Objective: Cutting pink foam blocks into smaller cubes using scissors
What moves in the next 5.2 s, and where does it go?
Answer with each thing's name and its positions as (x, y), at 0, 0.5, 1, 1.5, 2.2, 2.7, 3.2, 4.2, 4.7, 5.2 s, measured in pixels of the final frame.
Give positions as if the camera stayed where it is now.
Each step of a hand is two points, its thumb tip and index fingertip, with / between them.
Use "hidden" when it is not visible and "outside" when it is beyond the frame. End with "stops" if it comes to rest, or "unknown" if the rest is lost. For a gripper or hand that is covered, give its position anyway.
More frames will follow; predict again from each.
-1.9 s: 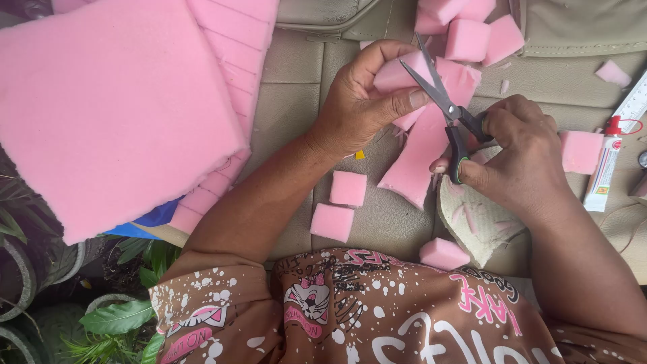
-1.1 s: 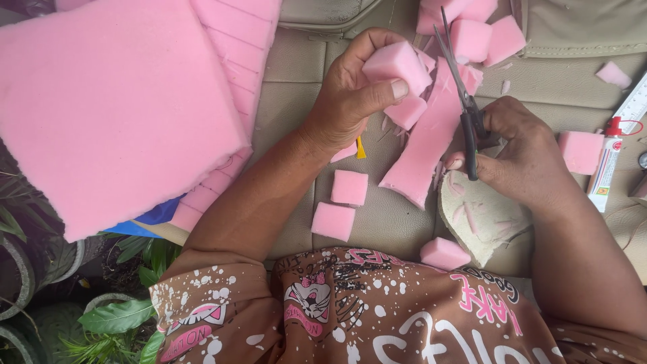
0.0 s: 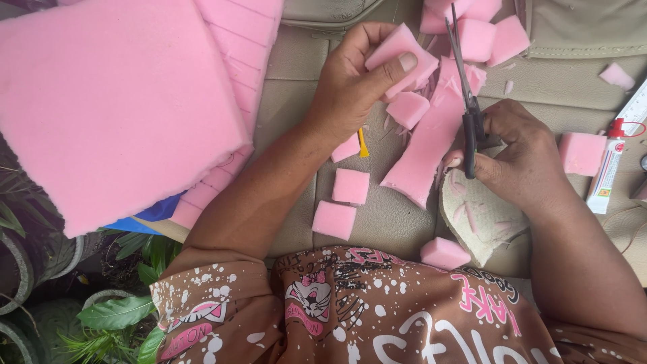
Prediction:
black-handled scissors: (471, 105) (479, 94) (476, 95) (524, 65) (503, 69) (500, 73) (506, 70) (502, 72) (531, 67) (529, 68)
long pink foam strip: (433, 133) (433, 133) (433, 133) (433, 133) (433, 133) (433, 133) (411, 124) (329, 169) (335, 215) (335, 215)
pink foam cube: (401, 61) (335, 52) (335, 52) (324, 42) hidden hidden hidden hidden hidden hidden
pink foam cube: (346, 148) (346, 148) (345, 127) hidden hidden hidden hidden hidden hidden hidden
pink foam cube: (475, 39) (475, 39) (475, 39) (475, 39) (475, 39) (475, 39) (454, 45) hidden hidden hidden
pink foam cube: (483, 8) (483, 8) (483, 8) (483, 8) (483, 8) (483, 8) (483, 8) (483, 8) (483, 8) outside
left hand: (410, 58)/(403, 41) (350, 108)/(345, 88) (357, 184)/(367, 176) (327, 74)/(345, 46) unknown
right hand: (443, 160)/(463, 145) (451, 147)/(473, 139) (449, 152)/(470, 144) (484, 120)/(500, 118) (473, 127)/(489, 120) (470, 128)/(489, 125) (474, 124)/(491, 119) (468, 128)/(488, 124) (485, 117)/(500, 118) (485, 118)/(500, 119)

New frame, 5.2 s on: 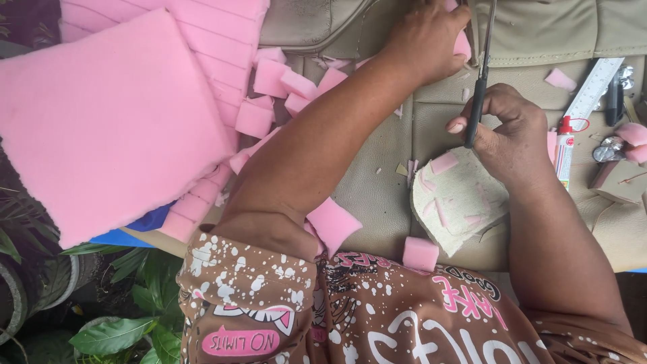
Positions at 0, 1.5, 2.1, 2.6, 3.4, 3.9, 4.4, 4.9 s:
black-handled scissors: (482, 74) (459, 84) (457, 86) (449, 90) (456, 80) (472, 86) (443, 98) (447, 104)
long pink foam strip: (321, 214) (321, 214) (321, 214) (297, 200) (382, 104) stops
pink foam cube: (293, 236) (293, 236) (293, 236) (293, 236) (300, 245) (414, 96) (379, 38) (377, 41)
left hand: (459, 61)/(458, 25) (365, 81)/(374, 71) (306, 44)/(304, 2) (286, 212)/(313, 173) (289, 249)/(302, 235) (433, 105)/(434, 74) (405, 72)/(401, 35) (411, 78)/(403, 42)
right hand: (449, 120)/(463, 120) (435, 131)/(448, 129) (433, 134)/(448, 130) (429, 136)/(445, 133) (433, 129)/(446, 126) (439, 141)/(443, 127) (436, 149)/(457, 132) (444, 146)/(461, 134)

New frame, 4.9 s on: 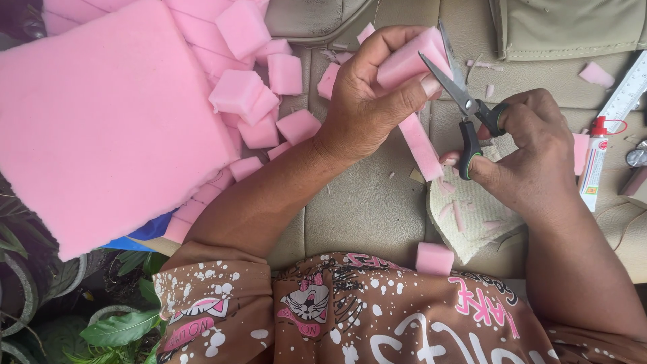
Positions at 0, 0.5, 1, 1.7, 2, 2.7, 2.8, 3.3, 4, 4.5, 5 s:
black-handled scissors: (470, 106) (488, 106) (466, 106) (460, 113) (457, 114) (457, 113) (458, 115) (474, 111) (456, 115) (488, 104) (459, 112)
pink foam cube: (414, 63) (421, 67) (419, 79) (408, 71) (406, 75) (414, 88) (419, 100) (410, 76) (407, 84) (411, 82) (406, 79)
left hand: (435, 82)/(427, 40) (436, 85)/(431, 41) (444, 96)/(436, 56) (424, 90)/(420, 54) (417, 93)/(421, 57) (430, 104)/(437, 74) (430, 110)/(440, 83) (420, 95)/(425, 59) (422, 100)/(426, 69) (419, 101)/(427, 67) (415, 96)/(421, 63)
right hand: (464, 152)/(484, 138) (453, 164)/(491, 144) (449, 157)/(483, 145) (446, 179)/(469, 153) (443, 180)/(465, 163) (439, 176)/(462, 160) (439, 178)/(462, 159) (448, 170)/(474, 147) (439, 169)/(474, 153) (453, 167)/(482, 147) (443, 163)/(471, 159)

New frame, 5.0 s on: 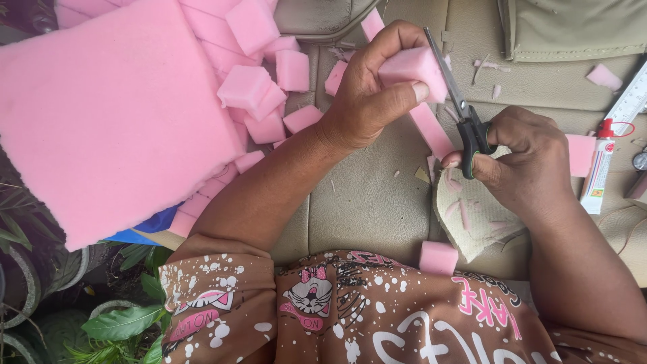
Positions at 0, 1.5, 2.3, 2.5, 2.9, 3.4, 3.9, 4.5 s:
black-handled scissors: (464, 109) (461, 107) (457, 106) (467, 99) (465, 101) (467, 100) (476, 98) (461, 106)
pink foam cube: (414, 73) (410, 64) (404, 28) (411, 32) (413, 35) (417, 47) (424, 58) (414, 61)
left hand: (422, 91)/(429, 58) (428, 75)/(429, 46) (382, 15)/outside (403, 32)/(397, 5) (428, 53)/(408, 14) (440, 68)/(427, 19) (440, 77)/(435, 29) (420, 78)/(426, 31)
right hand: (447, 160)/(475, 156) (442, 160)/(481, 149) (442, 160)/(475, 139) (446, 157)/(477, 133) (442, 157)/(475, 134) (447, 154)/(483, 142) (454, 149)/(485, 143) (441, 163)/(465, 148)

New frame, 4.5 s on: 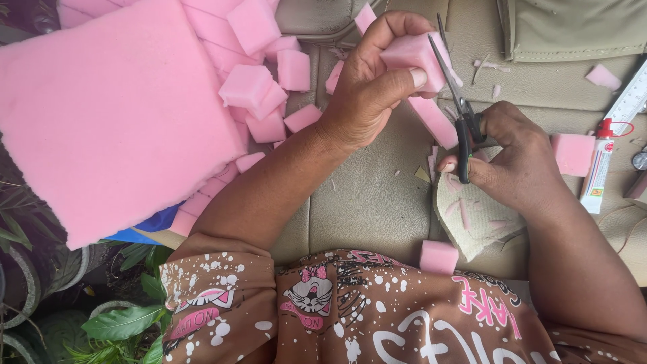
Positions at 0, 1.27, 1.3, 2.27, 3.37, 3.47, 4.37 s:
black-handled scissors: (462, 107) (459, 108) (458, 108) (464, 108) (501, 87) (503, 84) (521, 74)
long pink foam strip: (425, 108) (425, 108) (425, 108) (425, 108) (416, 92) (416, 92) (439, 190)
left hand: (422, 80)/(428, 33) (419, 81)/(426, 34) (420, 81)/(426, 35) (427, 94)/(435, 52) unknown
right hand: (442, 164)/(466, 149) (438, 165)/(474, 144) (438, 164)/(476, 143) (447, 160)/(475, 158) (468, 134)/(482, 132) (468, 134)/(482, 131) (479, 123)/(491, 120)

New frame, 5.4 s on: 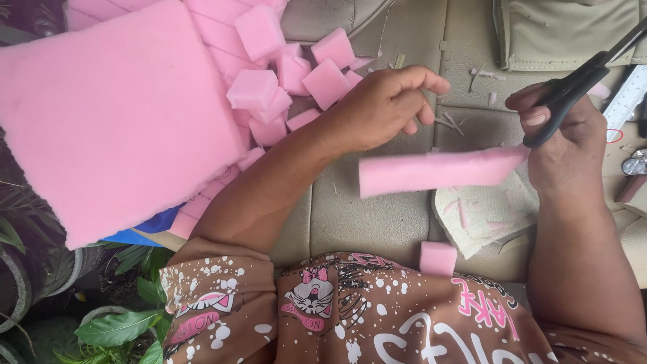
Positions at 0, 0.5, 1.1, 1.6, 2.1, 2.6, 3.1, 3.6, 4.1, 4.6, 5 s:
black-handled scissors: (602, 61) (578, 68) (449, 122) (450, 134) (448, 147) (444, 153) (518, 110) (535, 94) (555, 120) (477, 118) (461, 124)
long pink foam strip: (443, 170) (463, 99) (439, 56) (423, 78) (415, 106) (384, 154) (416, 142) (457, 143) (464, 142) (399, 49) (411, 83)
pink foam offcut: hidden hidden hidden hidden hidden (455, 94) (456, 100) (413, 63) (413, 63) (413, 63) hidden
left hand: (422, 100)/(445, 96) (416, 114)/(424, 104) (390, 77)/(438, 8) (403, 113)/(441, 28) (412, 134)/(451, 66) (418, 164)/(459, 99) (415, 150)/(483, 59) (460, 144)/(470, 97) (449, 102)/(465, 124) (415, 52)/(410, 40) (432, 92)/(407, 86)
right hand: (529, 107)/(519, 109) (505, 119)/(507, 111) (450, 184)/(465, 163) (449, 190)/(458, 181) (455, 203)/(460, 194) (448, 215)/(458, 201) (496, 182)/(477, 144) (483, 149)/(486, 135) (479, 155)/(488, 138) (456, 180)/(473, 152) (454, 188)/(473, 167)

